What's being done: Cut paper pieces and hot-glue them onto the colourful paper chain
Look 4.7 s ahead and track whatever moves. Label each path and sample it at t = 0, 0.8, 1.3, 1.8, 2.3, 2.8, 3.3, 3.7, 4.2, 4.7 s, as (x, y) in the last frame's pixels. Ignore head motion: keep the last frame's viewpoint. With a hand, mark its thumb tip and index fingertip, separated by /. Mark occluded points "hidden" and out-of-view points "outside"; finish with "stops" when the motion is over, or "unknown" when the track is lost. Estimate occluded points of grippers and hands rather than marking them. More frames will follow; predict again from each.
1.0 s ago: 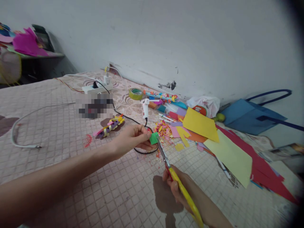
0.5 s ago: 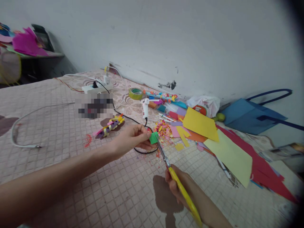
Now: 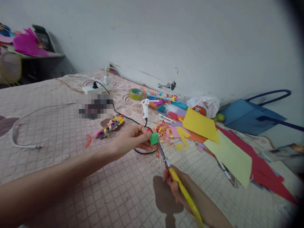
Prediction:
small green paper piece: (154, 139) (154, 139) (154, 139) (154, 139) (154, 139) (153, 138) (153, 135) (149, 128) (156, 143) (156, 152)
scissors with yellow and red handles: (171, 171) (171, 171) (171, 171) (171, 171) (170, 171) (169, 169) (173, 168) (176, 167) (185, 158) (170, 145)
left hand: (155, 135)/(148, 137) (155, 135)/(148, 137) (155, 135)/(148, 137) (155, 135)/(148, 137) (155, 135)/(148, 137) (155, 134)/(148, 137) (153, 132)/(147, 135) (149, 127)/(144, 130) (155, 139)/(150, 143) (157, 149)/(152, 151)
right hand: (168, 179)/(166, 184) (162, 173)/(170, 185) (166, 178)/(166, 183) (164, 179)/(167, 184) (166, 179)/(165, 183) (168, 173)/(163, 181) unknown

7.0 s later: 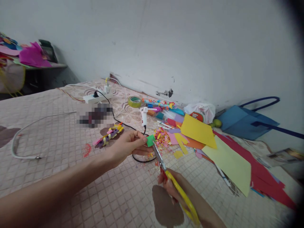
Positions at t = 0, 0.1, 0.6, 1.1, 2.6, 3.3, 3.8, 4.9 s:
small green paper piece: (151, 141) (151, 142) (151, 142) (151, 141) (147, 135) (144, 177) stops
scissors with yellow and red handles: (166, 172) (166, 173) (168, 173) (167, 174) (170, 173) (166, 176) (161, 180) (186, 160)
left hand: (150, 139)/(144, 142) (151, 140)/(144, 142) (151, 140)/(145, 142) (150, 140)/(145, 142) (146, 135)/(141, 138) (153, 151)/(155, 148) (153, 150)/(152, 154) (142, 176)/(143, 175)
right hand: (164, 180)/(162, 188) (164, 180)/(163, 188) (167, 183)/(159, 183) (168, 180)/(159, 183) (177, 174)/(161, 185) (180, 173)/(154, 193) (176, 180)/(151, 205) (201, 162)/(173, 170)

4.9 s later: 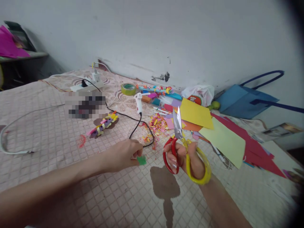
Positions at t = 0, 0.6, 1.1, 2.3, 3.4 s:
small green paper piece: (142, 160) (144, 160) (153, 152) (159, 157) (152, 143)
scissors with yellow and red handles: (181, 142) (183, 141) (185, 140) (169, 142) (176, 145)
left hand: (139, 160)/(140, 159) (136, 161)/(140, 166) (152, 151)/(147, 153) (156, 152)/(152, 156) (151, 141)/(145, 145)
right hand: (195, 142)/(167, 152) (196, 141)/(170, 153) (179, 143)/(172, 145) (160, 154)/(163, 151) (171, 144)/(165, 150)

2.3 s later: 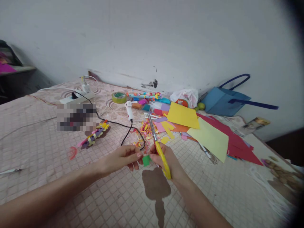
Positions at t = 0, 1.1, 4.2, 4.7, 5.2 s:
small green paper piece: (146, 160) (139, 148) (128, 139) stops
scissors with yellow and red handles: (157, 145) (163, 147) (148, 162) stops
left hand: (144, 156)/(142, 160) (139, 146)/(135, 150) (131, 135)/(126, 138) stops
right hand: (149, 157)/(151, 154) (157, 147)/(153, 153) (143, 169)/(149, 175) (145, 170)/(147, 177) (148, 170)/(146, 177)

